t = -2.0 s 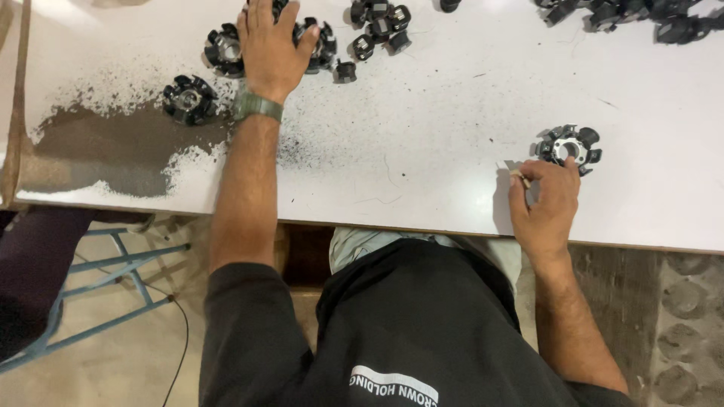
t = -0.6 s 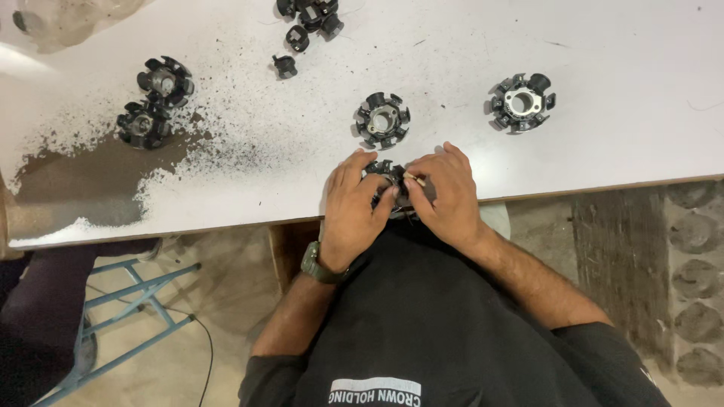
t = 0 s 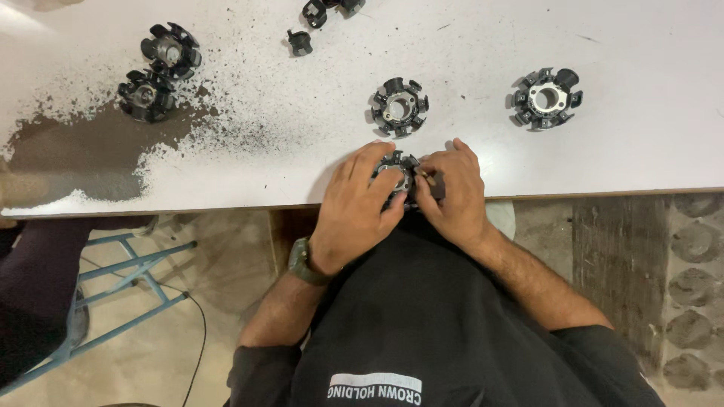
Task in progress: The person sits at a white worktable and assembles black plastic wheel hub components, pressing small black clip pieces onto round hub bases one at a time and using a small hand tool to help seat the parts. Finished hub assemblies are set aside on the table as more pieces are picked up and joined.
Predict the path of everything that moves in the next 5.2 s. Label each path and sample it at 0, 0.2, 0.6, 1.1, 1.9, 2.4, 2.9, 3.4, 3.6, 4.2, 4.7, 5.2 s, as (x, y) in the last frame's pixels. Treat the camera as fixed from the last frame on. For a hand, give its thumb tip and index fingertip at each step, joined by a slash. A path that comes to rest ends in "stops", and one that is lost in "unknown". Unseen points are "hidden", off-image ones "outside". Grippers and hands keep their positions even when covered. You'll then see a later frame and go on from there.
small blade with taped handle: (422, 172) (423, 186) (422, 188) (426, 186) (432, 188) (428, 178) (430, 173) (424, 185) (424, 185) (434, 179) (526, 127) (438, 153)
black round hub with metal centre: (397, 179) (397, 180) (397, 180) (398, 179) (394, 179) (397, 179) (402, 178) (407, 181) (406, 182) (424, 183) (511, 129) (515, 131)
black round hub with metal centre: (398, 107) (398, 107) (398, 107) (398, 107) (398, 107) (398, 107) (398, 107) (398, 107) (398, 107) (398, 107) (408, 144) (404, 153)
left hand: (397, 196)/(393, 175) (400, 184)/(396, 170) (396, 183)/(394, 173) (399, 177)/(392, 177) (390, 174)/(380, 166) (391, 174)/(388, 161) (388, 177)/(392, 166) (391, 176)/(391, 167) (386, 178)/(386, 173) (404, 173)/(391, 153) (414, 171)/(406, 93) (385, 165)/(380, 157)
right hand: (420, 180)/(424, 169) (420, 190)/(423, 178) (418, 190)/(420, 179) (420, 188)/(424, 178) (426, 185)/(429, 176) (420, 179)/(424, 172) (423, 175)/(427, 165) (416, 188)/(418, 178) (417, 188)/(418, 177) (435, 182)/(438, 174) (516, 129)/(525, 122) (433, 152)/(435, 144)

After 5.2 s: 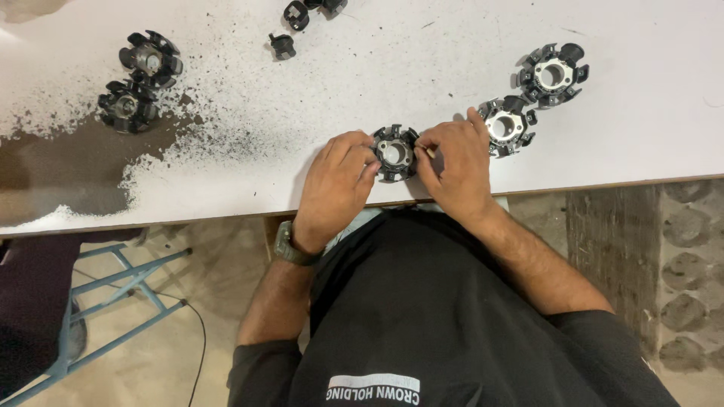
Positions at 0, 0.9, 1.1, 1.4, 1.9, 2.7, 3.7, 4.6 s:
small blade with taped handle: (428, 151) (422, 163) (422, 166) (419, 165) (423, 162) (427, 167) (426, 169) (419, 166)
left hand: (375, 166)/(369, 158) (400, 162)/(392, 145) (396, 158)/(394, 148) (395, 159)/(395, 149) (398, 156)/(394, 153) (398, 158)/(396, 149) (397, 158)/(395, 151) (392, 154)/(391, 150)
right hand: (422, 150)/(424, 142) (419, 165)/(422, 154) (417, 166)/(419, 155) (415, 165)/(416, 153) (418, 163)/(421, 152) (420, 166)/(425, 158) (418, 168)/(423, 161) (418, 165)/(416, 155)

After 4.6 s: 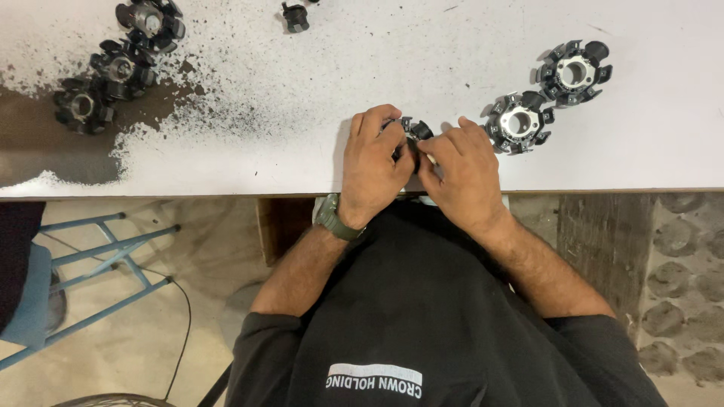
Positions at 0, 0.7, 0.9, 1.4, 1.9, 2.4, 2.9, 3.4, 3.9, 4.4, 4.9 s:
small blade with taped handle: (428, 157) (441, 146) (441, 146) (441, 146) (432, 159) (434, 159) (436, 162) (437, 162) (504, 150) (573, 137) (641, 125)
black round hub with metal centre: (518, 122) (518, 122) (518, 122) (518, 122) (518, 122) (518, 122) (518, 122) (518, 122) (518, 122) (518, 122) (527, 91)
black round hub with metal centre: (406, 145) (408, 145) (408, 147) (413, 150) (415, 154) (416, 154) (418, 155) (417, 154) (418, 157) (423, 158) (522, 127)
left hand: (401, 143)/(400, 138) (401, 142)/(397, 129) (403, 139)/(403, 127) (403, 147)/(406, 137) (403, 145)/(404, 135) (399, 145)/(401, 135) (402, 147)/(401, 139) (395, 153)/(398, 140) (398, 158)/(401, 147) (413, 161)/(406, 141) (523, 153)/(534, 87)
right hand: (426, 156)/(426, 145) (432, 147)/(438, 140) (433, 147)/(439, 139) (431, 149)/(437, 138) (424, 160)/(428, 147) (424, 159)/(428, 148) (425, 160)/(430, 151) (425, 159)/(430, 150) (421, 158)/(422, 151) (437, 157)/(440, 151) (636, 130)/(651, 132)

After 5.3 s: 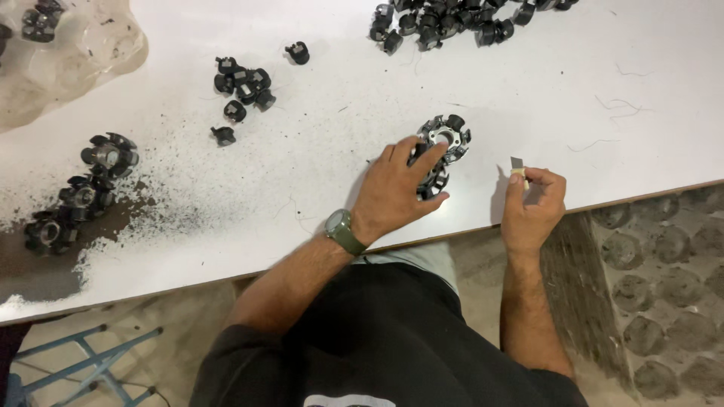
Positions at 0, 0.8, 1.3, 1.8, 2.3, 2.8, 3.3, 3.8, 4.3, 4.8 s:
small blade with taped handle: (518, 170) (596, 168) (550, 149) (447, 169) (427, 187) (370, 212) (365, 207) (369, 226) stops
black round hub with metal centre: (446, 138) (618, 18) hidden hidden hidden hidden hidden hidden hidden hidden
black round hub with metal centre: (110, 156) (110, 156) (110, 156) (192, 178) (311, 208) (342, 219) stops
black round hub with metal centre: (85, 197) (85, 197) (85, 197) (141, 203) (229, 212) stops
left hand: (443, 196)/(444, 143) (592, 129)/(601, 51) (216, 238)/(202, 220) (224, 191)/(187, 149) (332, 237)/(281, 184) (357, 235)/(327, 208) (322, 234)/(315, 227) (346, 223)/(341, 211) (343, 224)/(340, 216) (345, 222)/(339, 221)
right hand: (518, 176)/(532, 172) (595, 171)/(606, 170) (555, 170)/(568, 153) (450, 178)/(459, 167) (430, 196)/(437, 185) (369, 214)/(374, 204) (361, 210)/(365, 200) (365, 228)/(365, 218) stops

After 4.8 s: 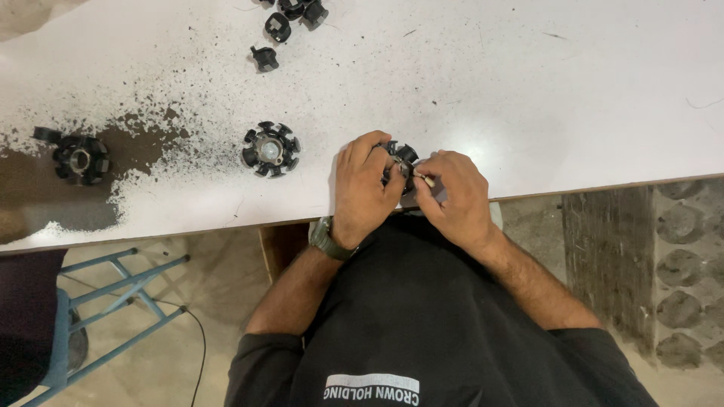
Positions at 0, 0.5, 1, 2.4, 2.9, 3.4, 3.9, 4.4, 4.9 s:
small blade with taped handle: (424, 177) (416, 174) (425, 170) (425, 179) (423, 186) (422, 185) (428, 171) (493, 128) (443, 133)
black round hub with metal centre: (394, 168) (394, 168) (394, 170) (403, 177) (405, 177) (405, 177) (412, 170) (514, 98) (516, 100)
black round hub with metal centre: (269, 149) (269, 149) (269, 149) (269, 149) (269, 149) (269, 149) (269, 149) (345, 160) (387, 169)
left hand: (395, 169)/(389, 168) (396, 167)/(391, 163) (394, 164)/(386, 156) (386, 176)/(384, 169) (395, 169)/(391, 163) (389, 176)/(385, 171) (371, 169)/(360, 160) (354, 192)/(320, 115) (382, 183)/(391, 139)
right hand: (417, 180)/(422, 170) (414, 177)/(412, 167) (419, 169)/(423, 163) (416, 177)/(417, 169) (417, 184)/(420, 178) (414, 182)/(416, 175) (424, 169)/(425, 161) (491, 132)/(499, 125) (452, 148)/(446, 142)

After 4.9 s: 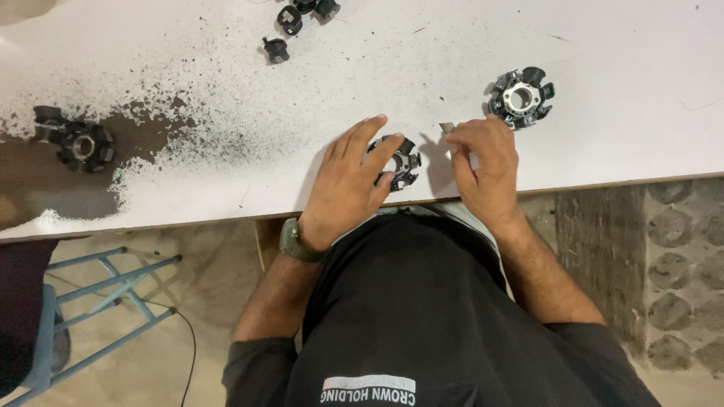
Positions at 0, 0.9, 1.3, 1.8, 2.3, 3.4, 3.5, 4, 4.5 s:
small blade with taped handle: (448, 130) (417, 112) (412, 124) (425, 126) (415, 174) (417, 170) (416, 170) stops
left hand: (386, 178)/(397, 134) (374, 167)/(383, 148) (386, 159)/(393, 149) (390, 177)/(385, 162) (390, 169)/(386, 159) (391, 165)/(386, 163) (391, 165)/(386, 162) (390, 167)/(388, 160) (396, 169)/(393, 163)
right hand: (456, 145)/(450, 138) (417, 130)/(419, 127) (405, 142)/(412, 140) (419, 149)/(424, 143) (412, 175)/(411, 163) stops

